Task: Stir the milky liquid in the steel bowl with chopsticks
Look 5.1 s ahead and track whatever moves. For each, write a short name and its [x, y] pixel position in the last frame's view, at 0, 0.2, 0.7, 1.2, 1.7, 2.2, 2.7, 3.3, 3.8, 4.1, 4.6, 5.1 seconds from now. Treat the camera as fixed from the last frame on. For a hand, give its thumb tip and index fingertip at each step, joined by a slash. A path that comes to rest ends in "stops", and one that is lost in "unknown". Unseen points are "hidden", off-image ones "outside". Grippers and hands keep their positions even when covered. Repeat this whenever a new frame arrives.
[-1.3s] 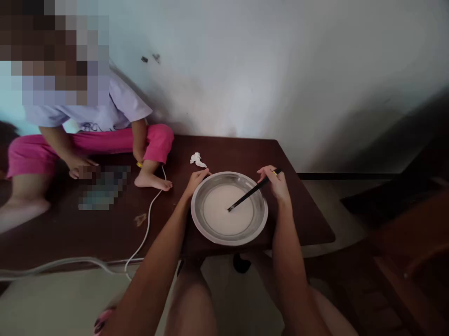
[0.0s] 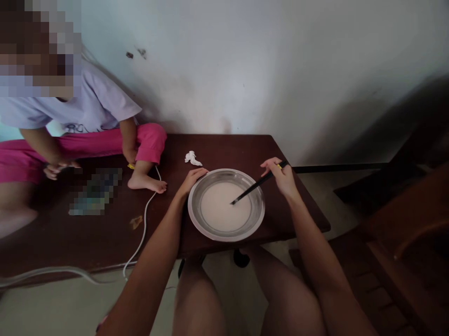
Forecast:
pair of black chopsticks: [260, 182] [254, 192] [271, 201] [256, 203] [269, 196] [245, 182] [253, 185] [249, 180] [249, 189] [251, 186] [247, 184] [253, 186]
right hand: [266, 163]/[260, 169] [271, 177]/[264, 181] [285, 189]/[275, 194] [275, 196]/[266, 201] [282, 184]/[274, 193] [258, 161]/[255, 171] [261, 164]/[258, 175] [259, 158]/[257, 169] [252, 162]/[253, 173] [256, 162]/[255, 173] [260, 162]/[258, 173] [261, 162]/[259, 174]

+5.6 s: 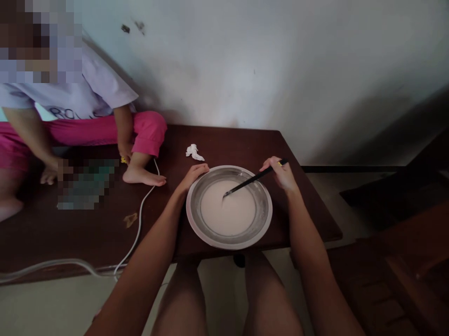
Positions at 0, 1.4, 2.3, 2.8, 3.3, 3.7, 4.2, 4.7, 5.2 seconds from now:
pair of black chopsticks: [256, 177] [257, 177] [255, 187] [256, 178] [261, 185] [255, 187] [261, 177] [257, 187] [257, 176]

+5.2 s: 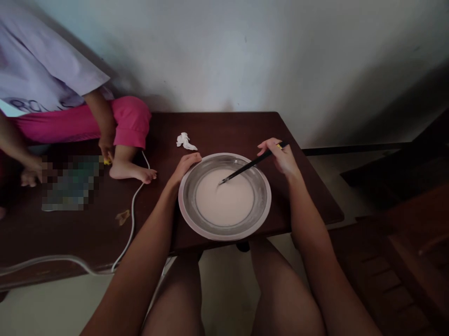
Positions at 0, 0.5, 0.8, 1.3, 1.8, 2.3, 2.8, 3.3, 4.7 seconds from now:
pair of black chopsticks: [253, 162] [258, 171] [264, 166] [250, 169] [262, 165] [250, 173] [260, 165] [249, 174] [251, 177]
right hand: [268, 142]/[259, 148] [266, 143]/[258, 152] [270, 141]/[262, 150] [264, 146]/[257, 153] [268, 143]/[261, 151] [262, 147]/[256, 155] [267, 142]/[259, 151] [261, 148]/[255, 156] [260, 149]/[254, 158]

